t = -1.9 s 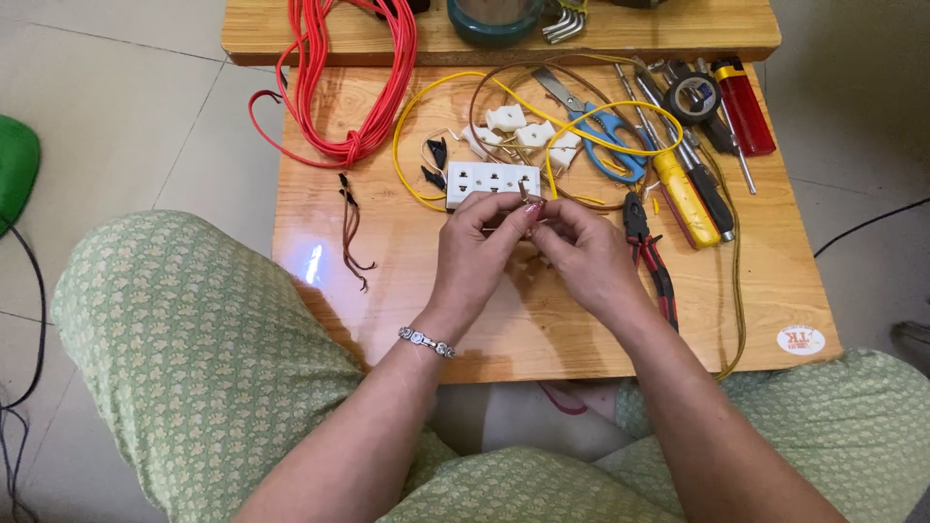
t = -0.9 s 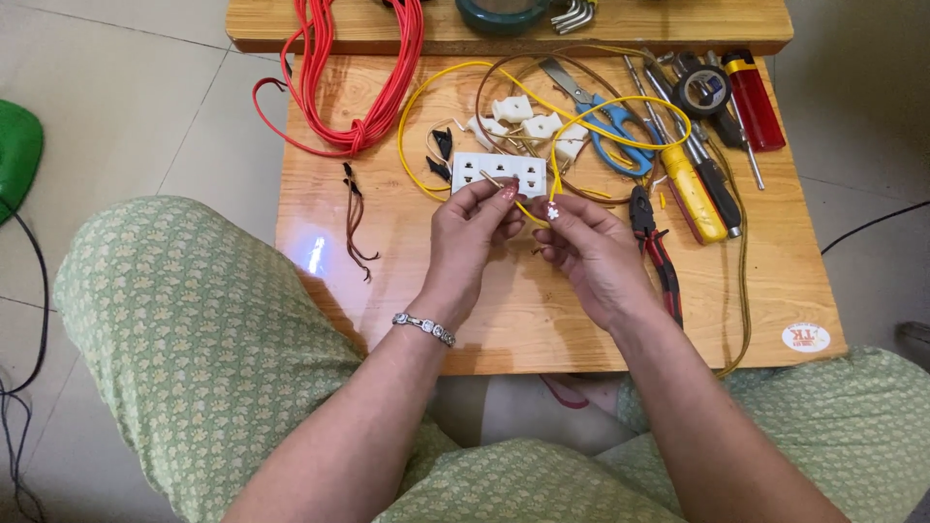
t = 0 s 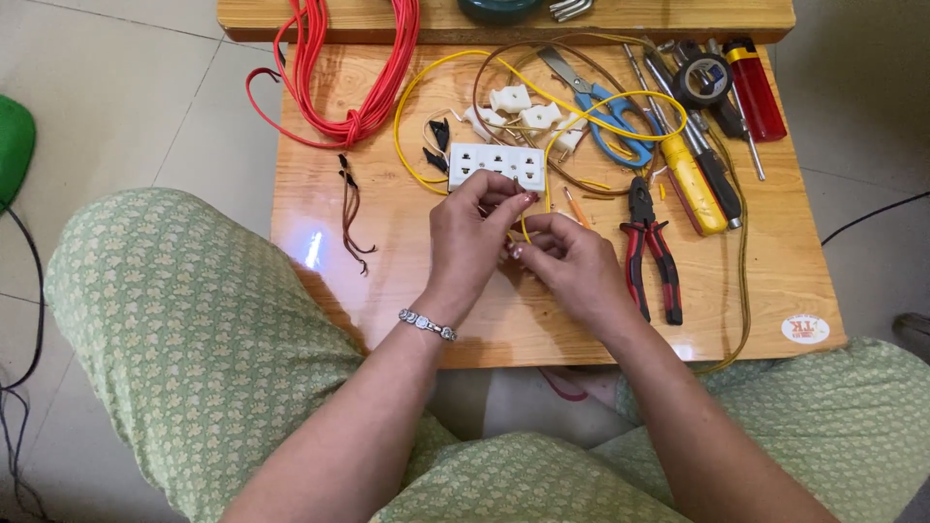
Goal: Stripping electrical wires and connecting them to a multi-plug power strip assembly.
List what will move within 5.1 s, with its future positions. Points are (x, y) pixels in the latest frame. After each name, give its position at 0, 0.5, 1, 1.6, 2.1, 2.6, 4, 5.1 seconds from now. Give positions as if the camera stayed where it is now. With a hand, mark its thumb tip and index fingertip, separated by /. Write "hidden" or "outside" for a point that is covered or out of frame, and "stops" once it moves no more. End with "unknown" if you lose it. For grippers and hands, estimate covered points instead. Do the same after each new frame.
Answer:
yellow wire with brass pins: (548, 150) (549, 143) (555, 139) (568, 134) (566, 135) (566, 141) stops
white plug shell half: hidden hidden (561, 225) (572, 223) (540, 211) (468, 160) (512, 191) (496, 190)
orange tester screwdriver: (575, 211) (575, 211) (575, 211) (575, 211) (575, 211) (575, 211) (573, 266) (526, 266)
left hand: (533, 198)/(523, 193) (462, 197)/(462, 197) (440, 184)/(436, 186) (562, 242)/(550, 208) (545, 227)/(539, 200) (474, 174)/(476, 173) (493, 180)/(501, 172) (484, 158)/(505, 162)
right hand: (519, 250)/(522, 233) (548, 223)/(547, 217) (588, 195)/(585, 189) (606, 194)/(606, 190) (591, 199)/(595, 199) (585, 225)/(593, 213) (572, 266)/(558, 256) (528, 262)/(506, 245)

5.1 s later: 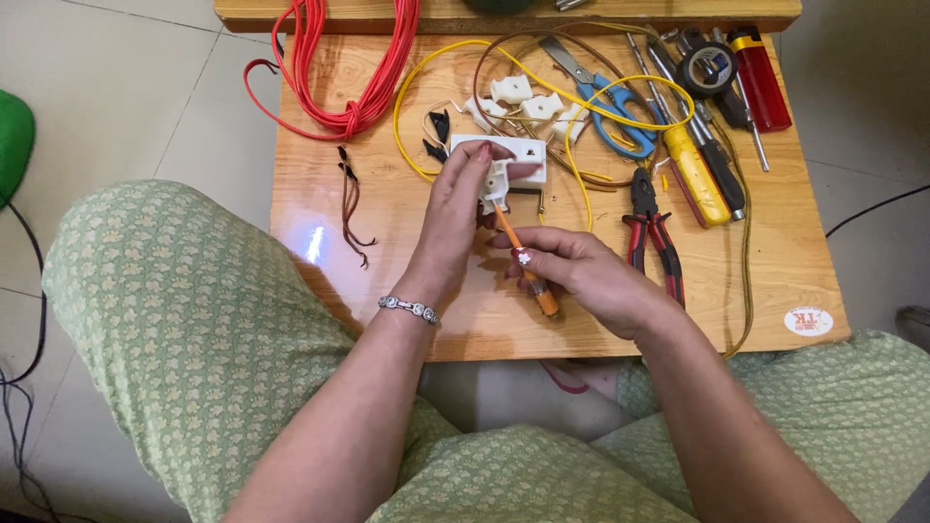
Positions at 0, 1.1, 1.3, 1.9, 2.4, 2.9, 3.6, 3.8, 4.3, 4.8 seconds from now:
white plug shell half: (494, 183) hidden hidden hidden hidden hidden (490, 206) (484, 205) (500, 214) (531, 235)
orange tester screwdriver: (523, 257) (504, 242) (507, 221) (543, 209) (543, 215) (562, 212) (617, 208) (618, 206) (626, 199) (596, 198)
left hand: (481, 151)/(503, 154) (478, 173)/(479, 204) (487, 160)/(493, 196) (514, 168)/(525, 211) (526, 184)/(527, 213) (524, 178)/(529, 212) (515, 201)/(508, 198) (505, 202)/(502, 195) (517, 215)/(516, 207) (554, 250)/(563, 209)
right hand: (527, 256)/(504, 239) (516, 254)/(502, 245) (520, 244)/(506, 237) (518, 223)/(521, 214) (524, 228)/(526, 223) (540, 227)/(537, 226) (601, 220)/(601, 217) (601, 217)/(598, 215) (605, 211)/(601, 207) (590, 215)/(601, 192)

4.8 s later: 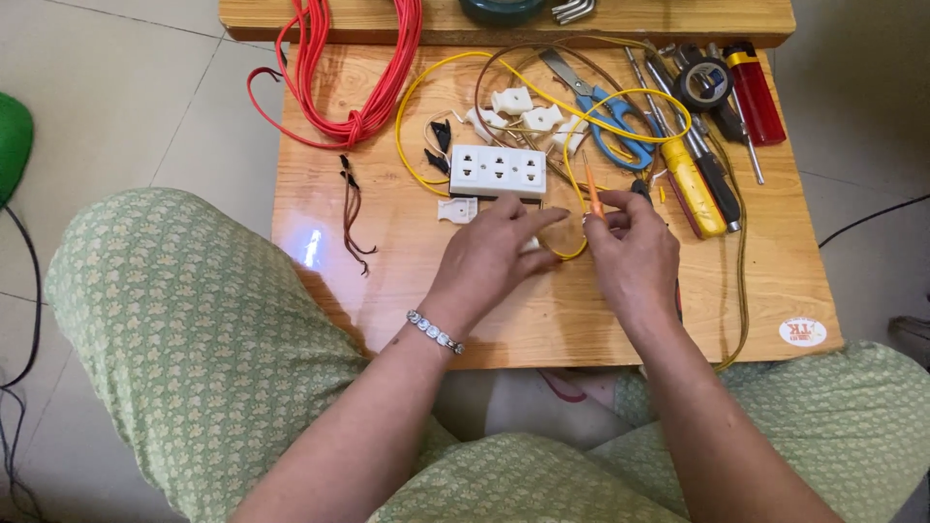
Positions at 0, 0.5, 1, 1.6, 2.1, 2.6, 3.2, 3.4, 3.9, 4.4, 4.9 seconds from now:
yellow wire with brass pins: (565, 150) (554, 139) (551, 130) (559, 132) (556, 151) stops
white plug shell half: (530, 244) (531, 227) (504, 205) (483, 200) (483, 199) (484, 195) (511, 197) (521, 191) (530, 192) (528, 192) (522, 201)
orange tester screwdriver: (597, 212) (605, 209) (579, 221) (533, 243) stops
left hand: (553, 260)/(562, 219) (545, 234)/(542, 222) (547, 217)/(539, 207) (531, 198)/(526, 206) (530, 200)/(524, 190) (496, 173)/(515, 160) (520, 197)/(511, 163) (515, 197)/(513, 170) (523, 204)/(523, 180) (522, 201)/(517, 178) (513, 196)/(514, 173)
right hand: (589, 225)/(600, 202) (594, 226)/(607, 207) (548, 234)/(528, 187) (560, 214)/(561, 201) (528, 243)/(530, 237) (537, 226)/(543, 213) (548, 210)/(553, 198) (539, 217)/(549, 198) (541, 220)/(551, 204) (539, 227)/(551, 206) (547, 220)/(543, 192)

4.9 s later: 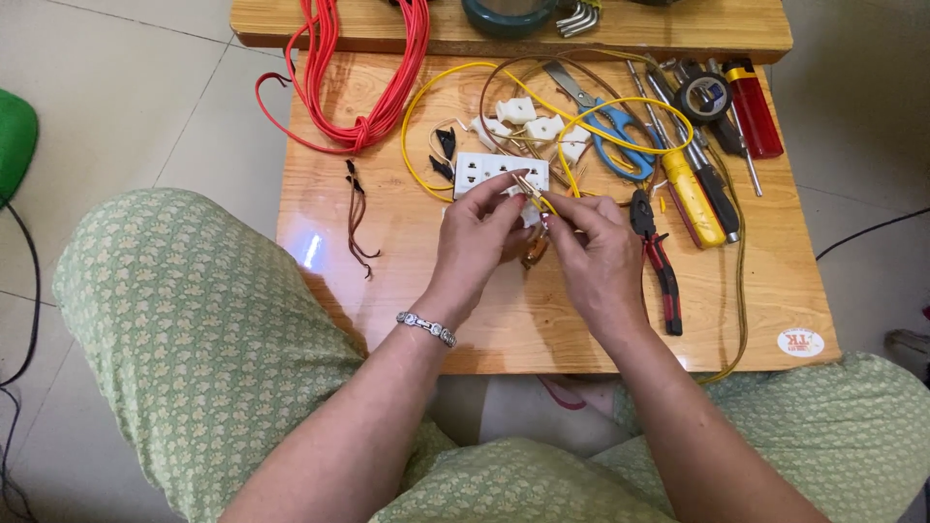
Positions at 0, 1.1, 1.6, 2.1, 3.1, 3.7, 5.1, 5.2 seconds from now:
left hand: (518, 199)/(519, 176) (521, 195)/(520, 171) (520, 200)/(523, 174) (509, 205)/(518, 176) (540, 203)/(541, 204) (548, 199)/(547, 187) (531, 214)/(532, 186) (525, 214)/(528, 183)
right hand: (551, 223)/(547, 195) (598, 196)/(599, 176) (552, 222)/(550, 195) (564, 218)/(562, 201) (566, 223)/(549, 217) (553, 231)/(546, 230) (549, 225)/(558, 203) (550, 230)/(560, 204)

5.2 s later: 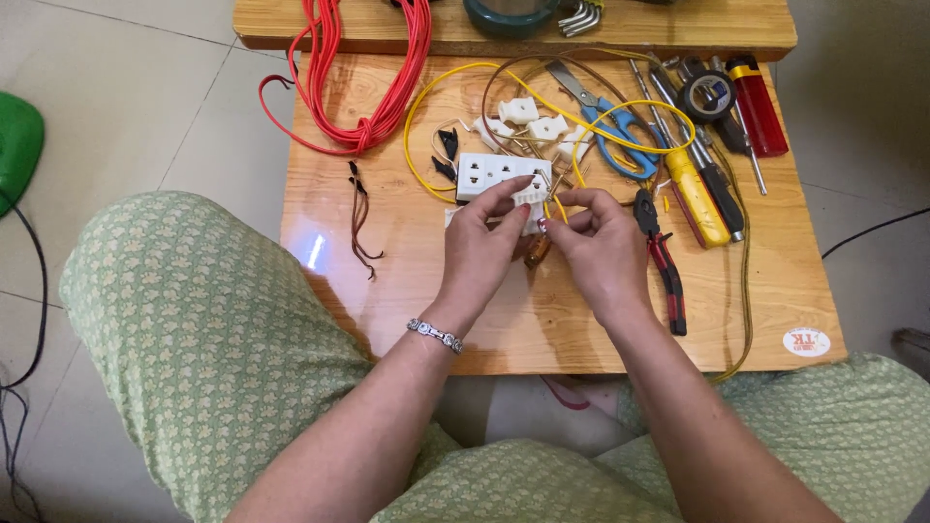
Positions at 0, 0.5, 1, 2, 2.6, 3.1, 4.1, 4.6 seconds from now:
yellow wire with brass pins: (574, 160) (574, 154) (561, 148) (557, 161) (564, 161) (548, 155) (547, 152) (576, 154)
white plug shell half: (532, 196) (529, 206) (525, 216) (529, 192) (529, 227) (529, 238) (529, 258) hidden
left hand: (524, 213)/(528, 182) (522, 204)/(518, 197) (511, 192)/(510, 185) (514, 189)/(515, 164) (548, 202)/(540, 193) (541, 208)/(541, 212) (555, 221)/(548, 227) (540, 191)/(542, 202)
right hand: (550, 229)/(560, 204) (535, 230)/(549, 206) (574, 213)/(563, 198) (593, 204)/(585, 205) (605, 194)/(584, 196) (582, 183)/(559, 189) (614, 174)/(603, 163) (586, 183)/(561, 187)

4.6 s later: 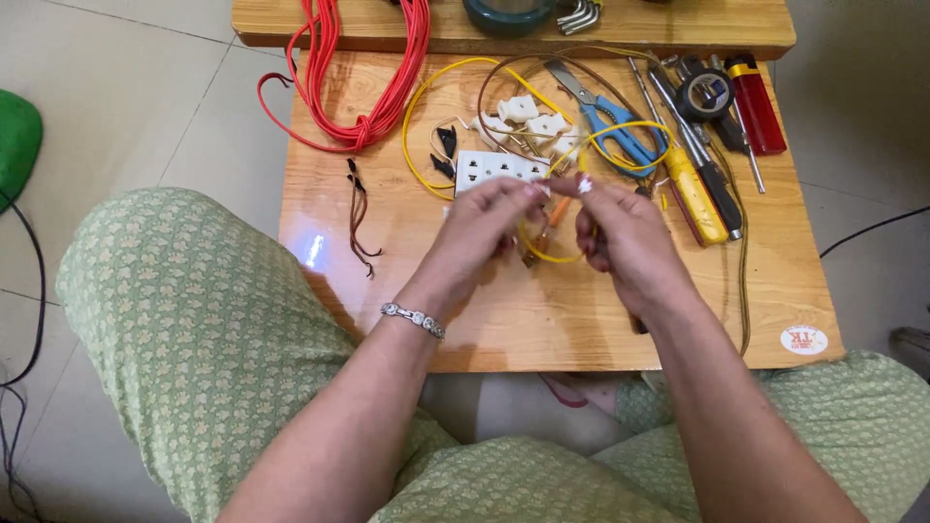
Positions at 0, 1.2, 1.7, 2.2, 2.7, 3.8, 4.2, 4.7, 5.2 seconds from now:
yellow wire with brass pins: (573, 148) (561, 166) (560, 168) (566, 170) (567, 176) stops
white plug shell half: hidden (504, 207) (498, 211) (509, 211) (530, 206) (537, 196) (541, 193) stops
left hand: (536, 186)/(539, 197) (517, 179)/(523, 168) (509, 163)/(518, 171) (514, 168)/(532, 159) (530, 193)/(532, 156) (527, 214)/(522, 186) (528, 210)/(525, 182) (522, 210)/(523, 186) (525, 209)/(533, 184)
right hand: (583, 178)/(559, 182) (562, 196)/(548, 202) (548, 204)/(546, 208) (543, 207)/(543, 213) (554, 205)/(556, 202) (544, 209)/(550, 214) (546, 212)/(552, 217) (541, 221)/(546, 223) (539, 222)/(545, 222)

